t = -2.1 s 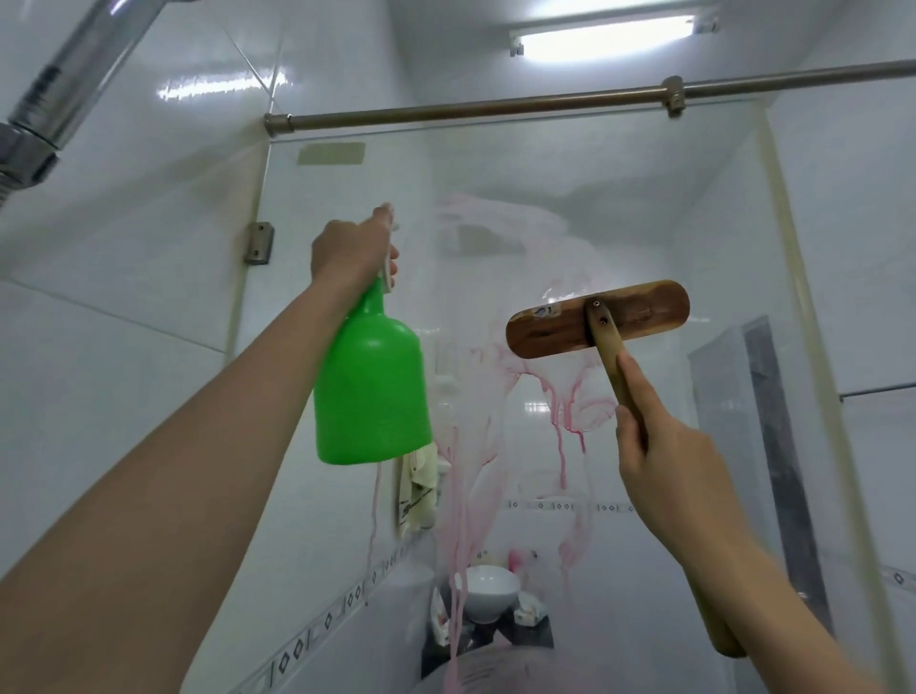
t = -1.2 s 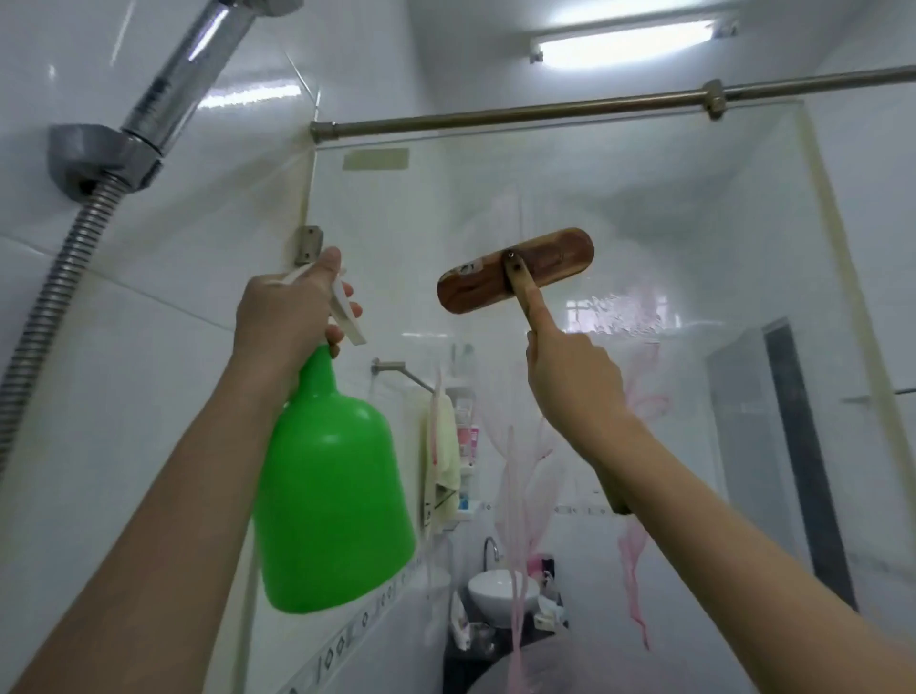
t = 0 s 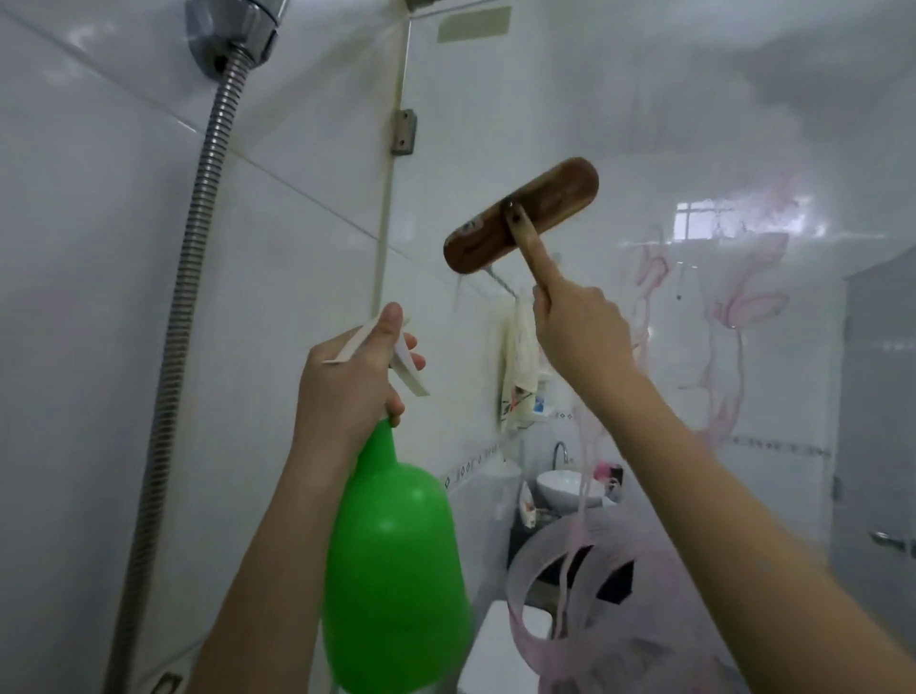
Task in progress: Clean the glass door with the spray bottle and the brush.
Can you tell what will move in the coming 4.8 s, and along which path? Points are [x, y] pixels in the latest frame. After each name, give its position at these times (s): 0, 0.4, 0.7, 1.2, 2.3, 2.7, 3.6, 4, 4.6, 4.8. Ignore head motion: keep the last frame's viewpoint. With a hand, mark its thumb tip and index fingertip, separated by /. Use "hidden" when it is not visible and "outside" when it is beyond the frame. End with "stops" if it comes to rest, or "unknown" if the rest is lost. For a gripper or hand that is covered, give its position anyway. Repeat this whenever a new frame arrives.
green spray bottle: [391, 541] [381, 559] [440, 564] [545, 523] [581, 431] [572, 524] [543, 672] [449, 674] outside outside
wooden scrub brush: [530, 240] [526, 226] [616, 266] [794, 180] [826, 254] [812, 218] [714, 381] [619, 357] [549, 548] [484, 413]
left hand: [391, 299]/[415, 340] [390, 298]/[415, 341] [456, 312]/[478, 345] [574, 287]/[598, 333] [606, 209]/[628, 246] [594, 303]/[619, 334] [540, 439]/[568, 495] [458, 445]/[488, 482] [347, 487]/[379, 511] [340, 508]/[374, 535]
right hand: [540, 289]/[533, 222] [537, 273]/[524, 204] [618, 311]/[621, 239] [794, 231]/[809, 159] [813, 319]/[847, 233] [807, 289]/[841, 209] [700, 455]/[732, 389] [616, 428]/[639, 363] [541, 628]/[558, 550] [486, 467]/[492, 406]

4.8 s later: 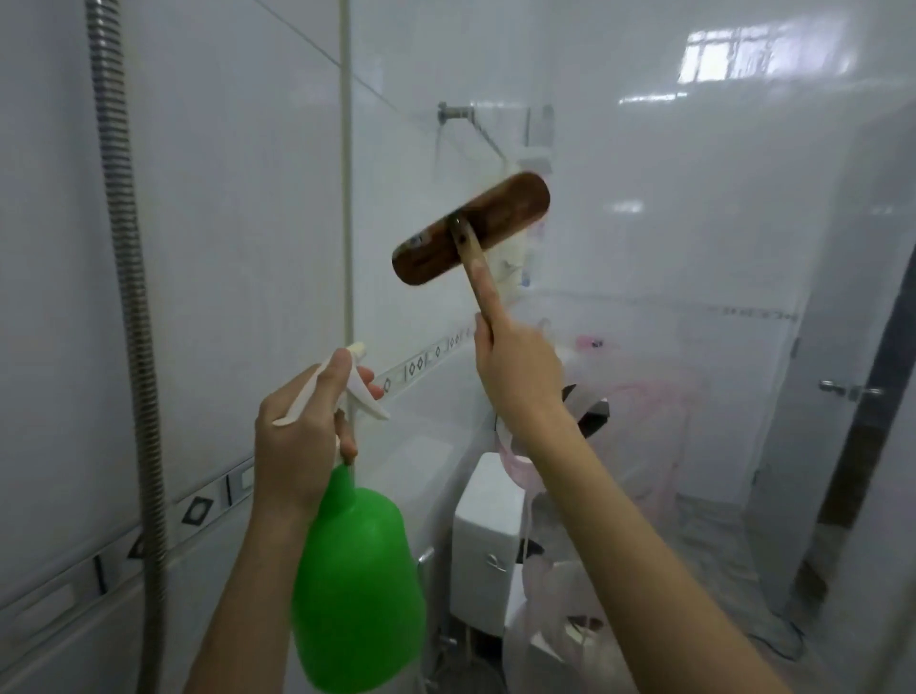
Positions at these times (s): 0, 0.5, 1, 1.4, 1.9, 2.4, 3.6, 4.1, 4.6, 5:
green spray bottle: [355, 558] [364, 610] [440, 608] [524, 603] [609, 603] [627, 566] outside outside outside outside
wooden scrub brush: [474, 258] [496, 264] [637, 275] [781, 268] [841, 296] [798, 345] [777, 559] [679, 566] [569, 466] [539, 464]
left hand: [335, 350]/[371, 372] [364, 397]/[393, 426] [436, 411]/[460, 438] [556, 413]/[565, 460] [677, 437]/[669, 484] [630, 372]/[653, 418] [647, 495]/[664, 509] [560, 571]/[599, 592] [463, 494]/[486, 547] [424, 480]/[448, 533]
right hand: [477, 313]/[481, 250] [500, 327]/[509, 270] [624, 347]/[654, 293] [755, 344]/[804, 288] [820, 379]/[872, 319] [770, 431]/[808, 372] [762, 648]/[791, 582] [687, 646]/[695, 579] [579, 538]/[587, 484] [544, 533]/[557, 482]

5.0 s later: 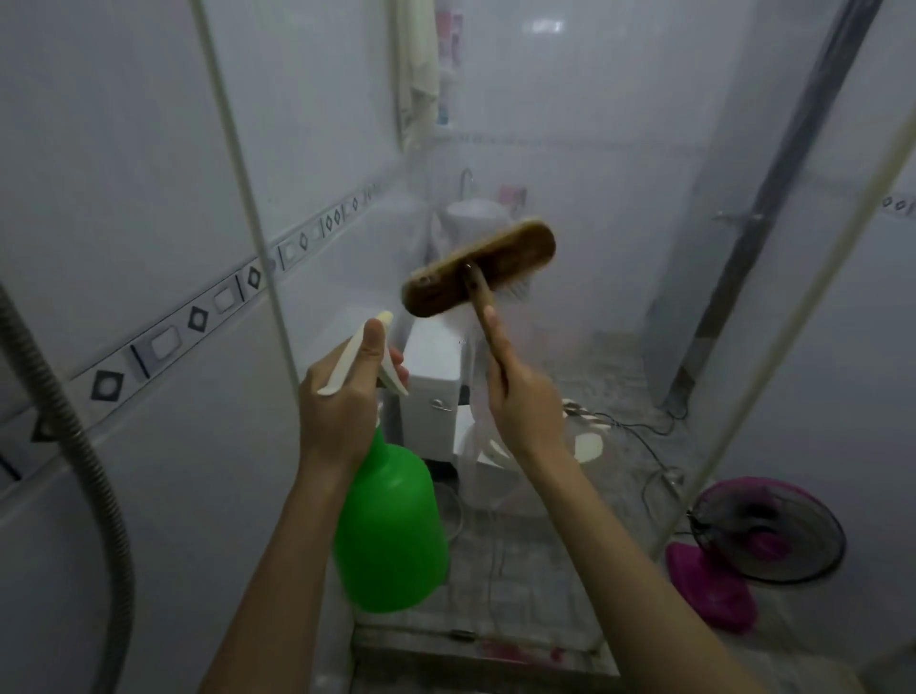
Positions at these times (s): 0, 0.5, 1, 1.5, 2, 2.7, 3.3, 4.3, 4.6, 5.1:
green spray bottle: [388, 501] [333, 493] [297, 512] [314, 518] [382, 512] [426, 549] [485, 593] [452, 574] [435, 576] [395, 576]
wooden scrub brush: [481, 295] [379, 244] [353, 177] [406, 174] [563, 177] [621, 408] [606, 425] [552, 448] [552, 504] [528, 499]
left hand: [367, 316]/[400, 364] [303, 341]/[336, 356] [247, 345]/[293, 367] [270, 346]/[313, 368] [364, 345]/[399, 366] [444, 395]/[467, 412] [462, 440]/[491, 444] [446, 470]/[461, 488] [443, 498]/[453, 505] [401, 504]/[414, 498]
right hand: [490, 357]/[499, 310] [412, 307]/[408, 258] [384, 248]/[384, 188] [423, 248]/[432, 194] [553, 259]/[580, 208] [603, 458]/[627, 418] [600, 486]/[613, 442] [554, 480]/[565, 445] [550, 531]/[561, 499] [530, 517]/[533, 492]

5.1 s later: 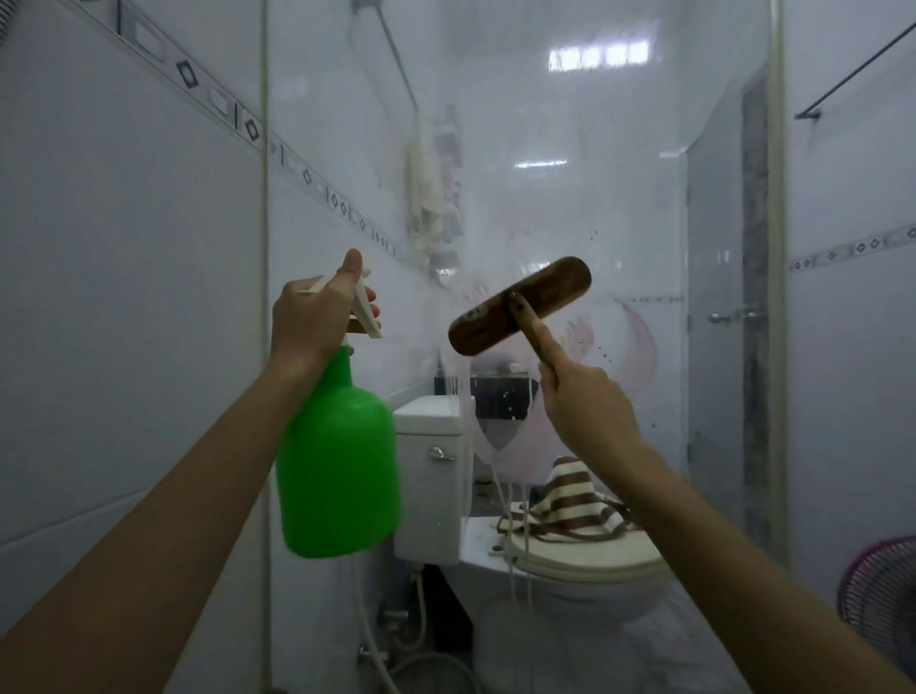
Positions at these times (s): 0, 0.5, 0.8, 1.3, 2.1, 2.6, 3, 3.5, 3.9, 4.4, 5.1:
green spray bottle: [336, 445] [266, 485] [233, 500] [198, 514] [289, 564] [407, 532] [463, 476] [501, 387] [489, 422] [499, 571] [482, 683]
wooden scrub brush: [531, 325] [453, 288] [459, 365] [391, 281] [529, 405] [611, 373] [644, 360] [640, 235] [657, 162] [679, 348] [680, 567]
left hand: [353, 248]/[375, 286] [282, 278]/[311, 320] [254, 292]/[284, 334] [221, 310]/[253, 350] [311, 359]/[338, 392] [426, 338]/[449, 374] [485, 295]/[502, 341] [531, 208]/[545, 243] [514, 236]/[533, 263] [505, 363]/[530, 390] [486, 484]/[511, 496]
right hand: [540, 363]/[537, 313] [465, 324]/[459, 272] [475, 410]/[469, 355] [406, 315]/[398, 265] [541, 457]/[544, 399] [619, 421]/[625, 371] [650, 407]/[660, 359] [646, 266]/[653, 220] [657, 188]/[668, 145] [679, 389]/[693, 341] [677, 637]/[695, 578]

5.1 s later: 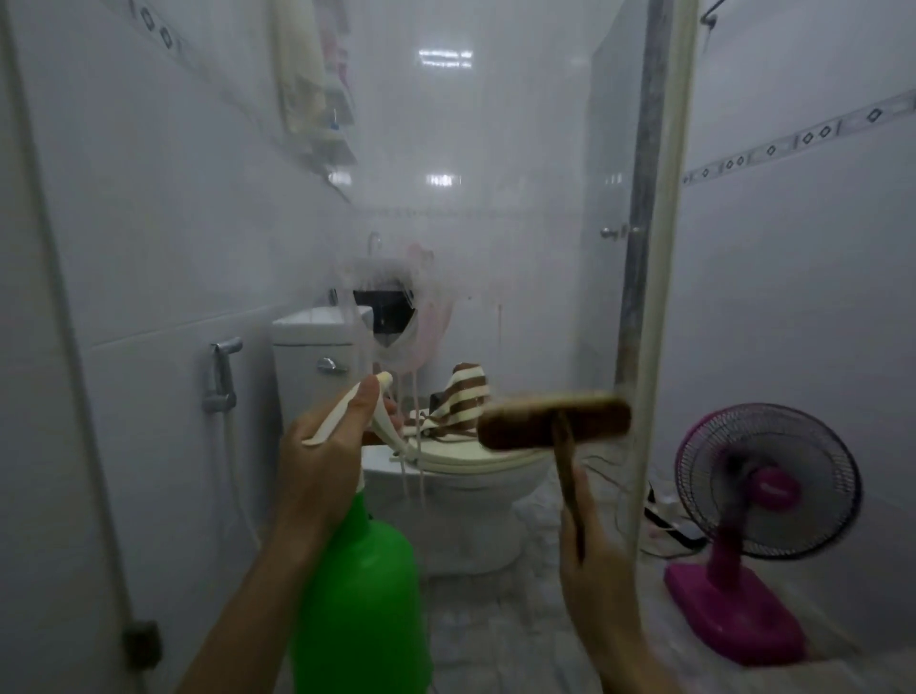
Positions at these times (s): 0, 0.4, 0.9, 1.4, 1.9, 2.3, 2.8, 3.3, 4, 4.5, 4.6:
green spray bottle: [359, 584] [263, 629] [206, 640] outside outside outside outside outside outside outside outside
wooden scrub brush: [564, 446] [452, 376] [374, 354] [324, 355] [453, 340] [395, 466] [352, 543] [270, 565] outside outside [447, 660]
left hand: [364, 379]/[394, 389] [267, 400]/[302, 444] [201, 393]/[240, 449] [159, 473]/[206, 494] [225, 525]/[264, 541] [240, 610]/[270, 610] outside outside outside outside outside
right hand: [558, 508]/[576, 454] [445, 441]/[467, 394] [387, 408]/[396, 354] [351, 403]/[342, 348] [460, 397]/[471, 343] [409, 522]/[421, 473] [378, 605]/[380, 557] [320, 622]/[297, 579] outside outside outside/[467, 687]

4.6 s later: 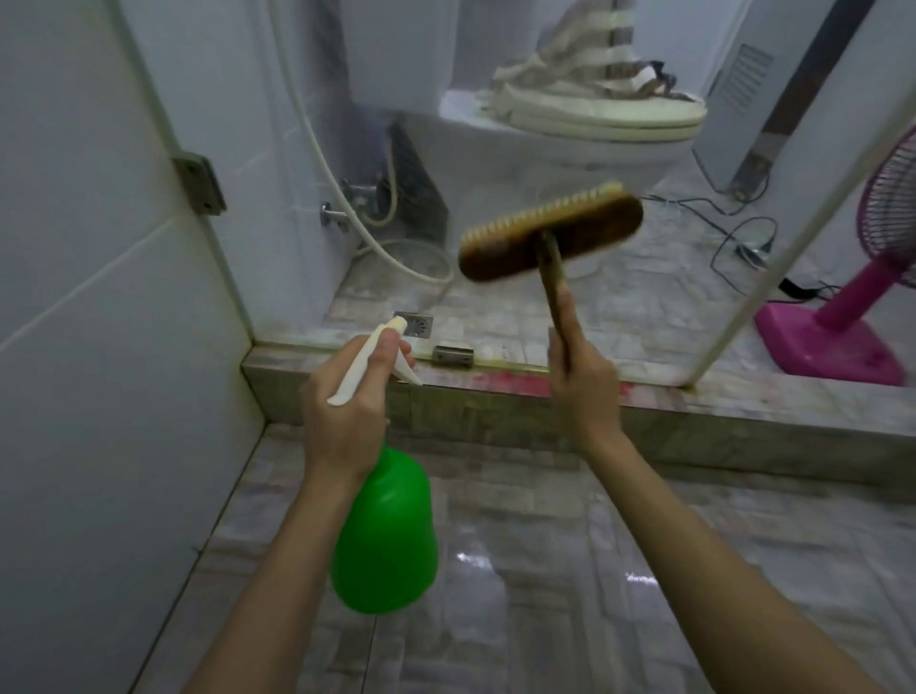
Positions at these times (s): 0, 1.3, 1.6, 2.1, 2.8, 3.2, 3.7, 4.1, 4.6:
green spray bottle: [385, 508] [448, 553] [410, 568] [437, 574] [352, 595] [351, 581] [297, 598] [255, 614] [335, 589]
wooden scrub brush: [551, 262] [567, 402] [677, 416] [724, 421] [536, 394] [522, 243] [425, 317] [301, 334] [488, 378]
left hand: [379, 327]/[410, 350] [478, 392]/[487, 437] [440, 398]/[464, 426] [446, 398]/[482, 417] [353, 411]/[384, 420] [340, 402]/[374, 406] [263, 422]/[305, 431] [218, 445]/[252, 442] [324, 428]/[355, 435]
right hand: [554, 336]/[571, 291] [556, 441]/[576, 401] [659, 448]/[683, 414] [718, 449]/[736, 417] [523, 436]/[537, 394] [518, 315]/[543, 264] [459, 372]/[443, 325] [358, 381]/[311, 336] [490, 432]/[502, 388]

